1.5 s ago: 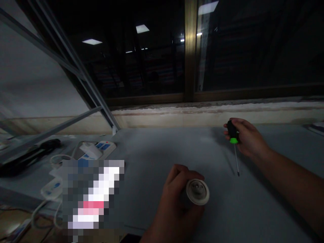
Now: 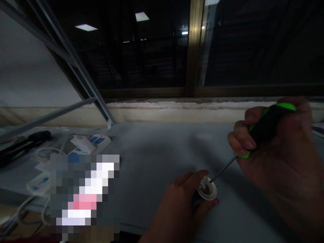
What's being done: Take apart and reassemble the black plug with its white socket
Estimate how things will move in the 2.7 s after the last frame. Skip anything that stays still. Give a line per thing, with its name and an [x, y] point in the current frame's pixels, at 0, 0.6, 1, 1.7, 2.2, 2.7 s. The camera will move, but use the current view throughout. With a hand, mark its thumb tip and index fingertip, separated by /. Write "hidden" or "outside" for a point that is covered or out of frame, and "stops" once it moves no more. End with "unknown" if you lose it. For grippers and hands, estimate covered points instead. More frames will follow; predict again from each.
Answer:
green and black screwdriver: [248, 147] [235, 155] [236, 158] [236, 165] [237, 160] hidden
left hand: [216, 205]/[212, 176] [216, 205]/[215, 187] [216, 205]/[216, 189] [216, 205]/[217, 195] [216, 204]/[217, 183] [216, 203]/[217, 185]
right hand: [282, 117]/[289, 107] [251, 139]/[263, 127] [249, 152]/[272, 133] [275, 155]/[274, 144] [270, 134]/[264, 135] unknown

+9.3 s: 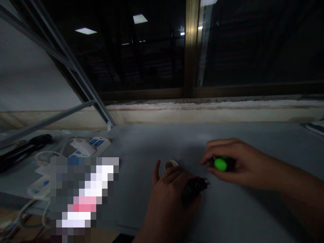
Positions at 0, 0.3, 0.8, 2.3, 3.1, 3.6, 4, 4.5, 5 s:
green and black screwdriver: [226, 163] [214, 177] [213, 177] [247, 148] [237, 155] [234, 157] [230, 162] [229, 164] [228, 168]
black plug body: [194, 189] [190, 189] [190, 185] [194, 196] [199, 193] stops
left hand: [194, 196]/[200, 183] [194, 194]/[196, 179] [192, 191]/[192, 175] [200, 197]/[207, 189] [202, 199]/[206, 190] [202, 198]/[206, 188] [203, 196]/[207, 191] [203, 197]/[207, 190] [203, 197]/[210, 191]
right hand: [209, 170]/[206, 168] [205, 186]/[199, 185] [205, 184]/[200, 184] [284, 117]/[258, 132] [275, 123]/[242, 144] [273, 125]/[243, 146] [262, 138]/[246, 143] [260, 134]/[245, 148] [257, 137]/[241, 149]

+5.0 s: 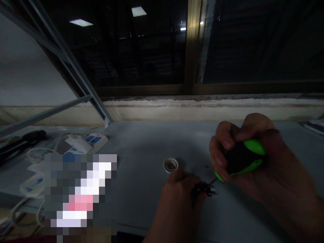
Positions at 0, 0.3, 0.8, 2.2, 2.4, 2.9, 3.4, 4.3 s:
green and black screwdriver: [233, 165] [236, 165] [238, 162] [233, 156] [233, 158] [246, 150] [246, 129] [221, 147]
left hand: [202, 194]/[209, 188] [201, 194]/[208, 187] [199, 193]/[206, 185] [200, 193]/[207, 187] [200, 192]/[207, 187] [200, 193]/[205, 189] [199, 192]/[209, 191] [201, 172]/[203, 171]
right hand: [266, 133]/[248, 145] [272, 121]/[249, 146] [273, 118]/[251, 144] [262, 114]/[244, 126] [271, 131]/[251, 128] [308, 91]/[262, 117] [227, 131]/[228, 131] [202, 154]/[205, 152]

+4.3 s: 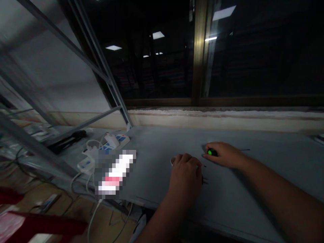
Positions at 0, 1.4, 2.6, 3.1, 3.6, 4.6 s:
black plug body: [199, 177] [208, 178] [197, 174] [197, 172] [193, 164] [199, 170]
black plug cover half: hidden [211, 177] [220, 170] [228, 170] [227, 171] [225, 173]
left hand: [199, 167]/[201, 167] [216, 188]/[213, 181] [204, 171]/[200, 170] [204, 171]/[200, 168] [192, 162]/[193, 160] [202, 171]/[200, 167]
right hand: [204, 156]/[207, 155] [209, 189]/[206, 179] [222, 177]/[219, 169] [223, 173]/[227, 167] unknown

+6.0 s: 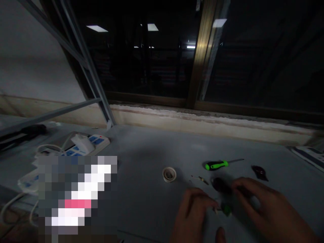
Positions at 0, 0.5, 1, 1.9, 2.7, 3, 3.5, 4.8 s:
black plug body: [221, 186] [210, 193] [203, 191] [202, 203] [191, 196] [192, 199] [191, 193] [191, 196]
small green circuit board: [226, 209] [226, 209] [226, 209] hidden [236, 195] [227, 186] stops
left hand: [215, 237]/[220, 210] [209, 239]/[214, 212] [204, 231]/[204, 213] [208, 212]/[215, 206] [195, 195]/[198, 195] [196, 196]/[202, 194] [196, 199]/[200, 188] [198, 196]/[198, 190]
right hand: [234, 192]/[227, 188] [223, 197]/[209, 186] [210, 197]/[205, 196] [227, 213]/[219, 215] [235, 206]/[225, 190] [231, 179]/[220, 173] [221, 168]/[219, 173] [210, 182]/[211, 184]

